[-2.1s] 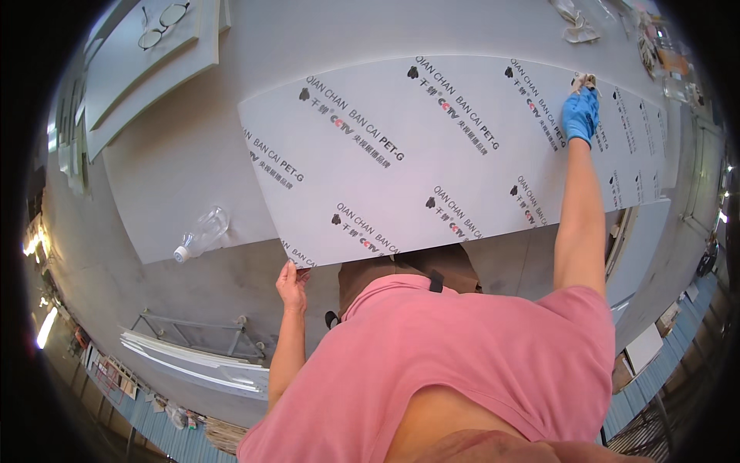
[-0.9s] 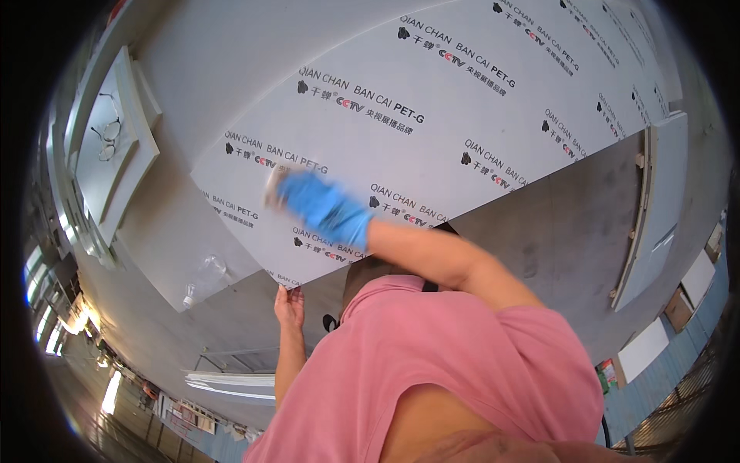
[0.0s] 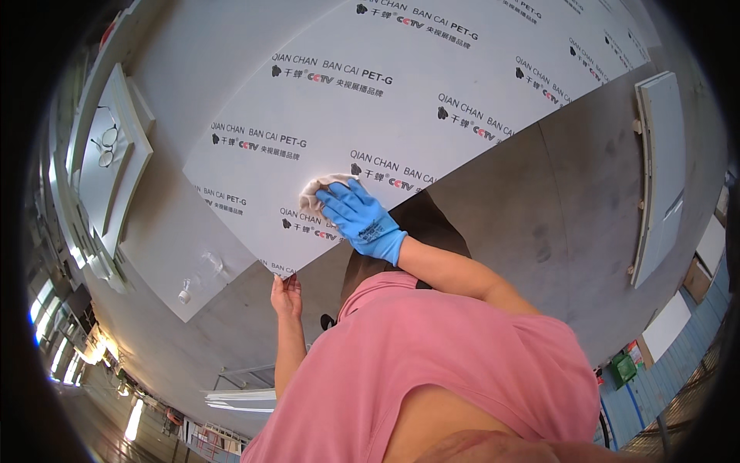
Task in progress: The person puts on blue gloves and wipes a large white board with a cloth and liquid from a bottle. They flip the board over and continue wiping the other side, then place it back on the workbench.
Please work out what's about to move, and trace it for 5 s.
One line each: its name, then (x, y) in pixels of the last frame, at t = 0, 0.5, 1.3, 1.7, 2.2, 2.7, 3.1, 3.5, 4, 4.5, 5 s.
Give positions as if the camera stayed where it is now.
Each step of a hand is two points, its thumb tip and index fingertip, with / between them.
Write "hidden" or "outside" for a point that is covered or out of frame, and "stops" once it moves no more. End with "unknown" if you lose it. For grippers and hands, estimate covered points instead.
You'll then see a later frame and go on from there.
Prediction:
large white board with printed film: (410, 87) (402, 78) (390, 78) (377, 80) (450, 59) stops
beige wiping cloth: (324, 192) (528, 59) (403, 164) (547, 90) (533, 93) (560, 73) (586, 59) (569, 68) (647, 52) (615, 51) (635, 49)
left hand: (274, 274)/(280, 269) (275, 272)/(280, 266) (267, 266)/(272, 260) (263, 266)/(264, 264) (407, 141)/(374, 101) (401, 152)/(364, 108) (395, 156)/(355, 110) (397, 164)/(357, 118) (392, 166)/(350, 118) (535, 44)/outside (528, 51)/(504, 4)
right hand: (340, 222)/(322, 203) (506, 67)/(517, 50) (393, 193)/(393, 178) (528, 99)/(542, 82) (525, 104)/(529, 87) (553, 91)/(563, 77) (581, 72)/(585, 58) (565, 81)/(569, 68) (640, 51)/(645, 51) (607, 56)/(612, 49) (629, 56)/(634, 50)

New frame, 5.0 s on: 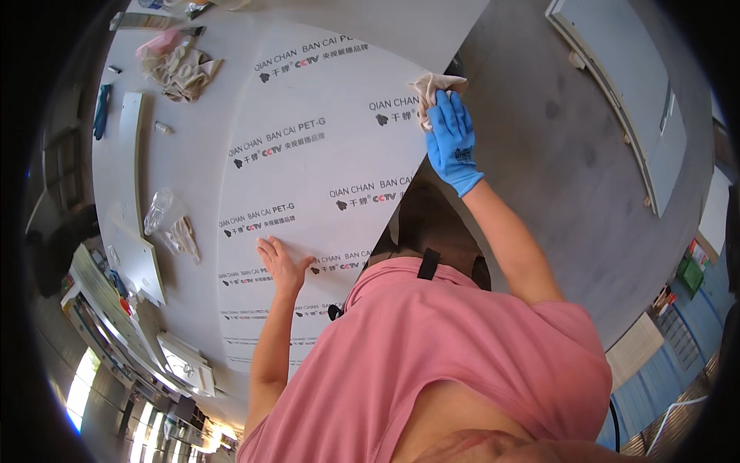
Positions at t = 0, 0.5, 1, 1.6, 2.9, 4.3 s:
beige wiping cloth: (437, 95) (305, 11) (374, 39) (348, 33) (455, 81) (260, 112)
right hand: (429, 124)/(431, 105) (298, 39)/(289, 20) (380, 63)/(364, 43) (356, 57)/(343, 40) (445, 87)/(457, 75) (251, 171)/(228, 141)

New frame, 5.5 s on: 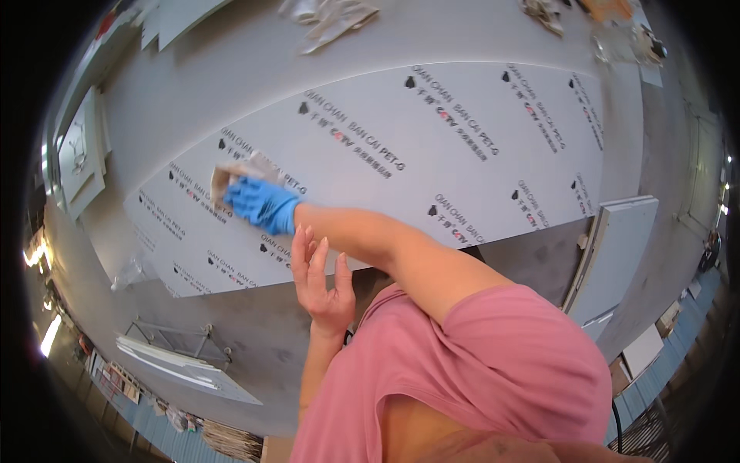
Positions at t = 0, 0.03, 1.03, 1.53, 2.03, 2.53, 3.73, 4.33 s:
beige wiping cloth: (240, 179) (250, 160) (368, 119) (310, 178) (596, 158) (355, 172) (546, 125) (279, 234)
left hand: (337, 256)/(321, 238) (343, 254)/(329, 235) (339, 262)/(326, 243) (352, 269)/(341, 250) (476, 249)/(478, 230) (398, 287)/(394, 268) (396, 281)/(392, 268) (328, 308)/(323, 299)
right hand: (246, 202)/(236, 191) (256, 182)/(247, 170) (355, 165)/(347, 145) (327, 210)/(312, 194) (586, 158)/(594, 149) (354, 219)/(345, 199) (511, 122)/(534, 106) (296, 274)/(276, 273)

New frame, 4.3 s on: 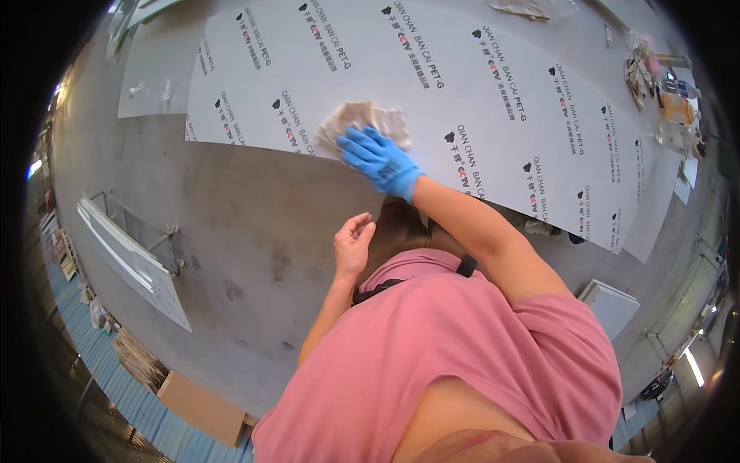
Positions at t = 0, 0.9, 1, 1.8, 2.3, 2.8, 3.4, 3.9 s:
large white board with printed film: (422, 93) (411, 102) (411, 103) (419, 94) (385, 89) (427, 119) (371, 115) (350, 75)
beige wiping cloth: (361, 127) outside stops
left hand: (372, 223)/(368, 213) (346, 147)/(355, 146) (341, 145)/(351, 144) (329, 164)/(344, 176) (225, 111)/(244, 108) (154, 149)/(170, 134) (111, 155)/(119, 143) (168, 144)/(175, 118)
right hand: (363, 169)/(346, 153) (456, 77)/(463, 38) (446, 131)/(445, 91) (547, 205)/(522, 152) (594, 142)/(596, 102) (562, 147)/(609, 113) (535, 120)/(586, 85) (530, 59)/(571, 35)

